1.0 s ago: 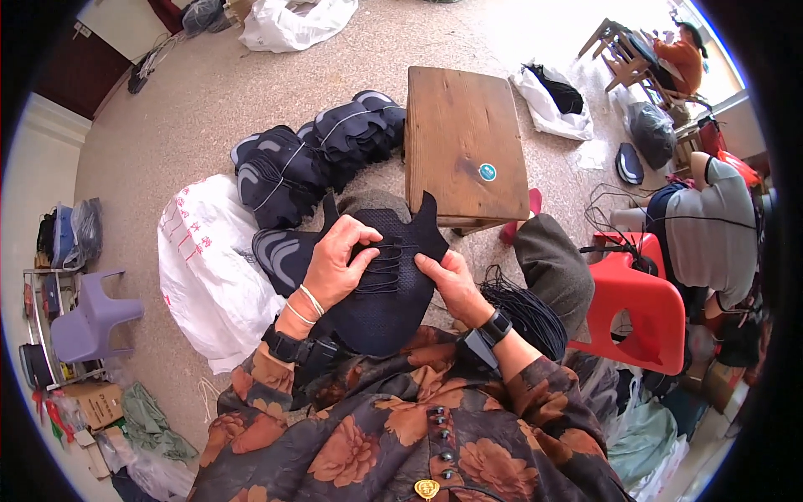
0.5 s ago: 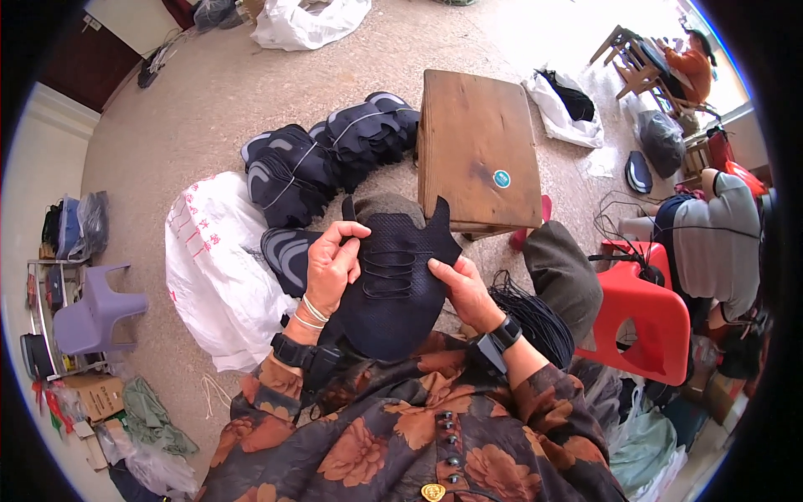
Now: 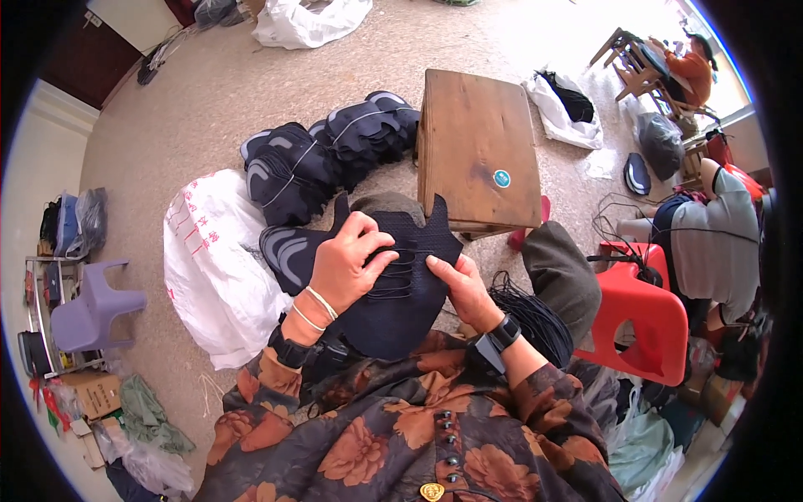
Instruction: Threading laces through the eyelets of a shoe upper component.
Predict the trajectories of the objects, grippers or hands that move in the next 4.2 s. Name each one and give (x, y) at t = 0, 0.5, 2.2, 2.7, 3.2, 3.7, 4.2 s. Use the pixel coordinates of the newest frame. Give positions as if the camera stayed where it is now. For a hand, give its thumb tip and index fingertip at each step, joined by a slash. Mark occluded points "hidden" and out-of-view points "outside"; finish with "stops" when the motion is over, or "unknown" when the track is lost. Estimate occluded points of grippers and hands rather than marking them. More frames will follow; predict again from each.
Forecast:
left hand: (393, 254)/(389, 241) (397, 251)/(394, 247) (368, 255)/(365, 257) (362, 260)/(362, 262) (357, 259)/(349, 255) (356, 271)/(355, 257) (358, 268)/(360, 262)

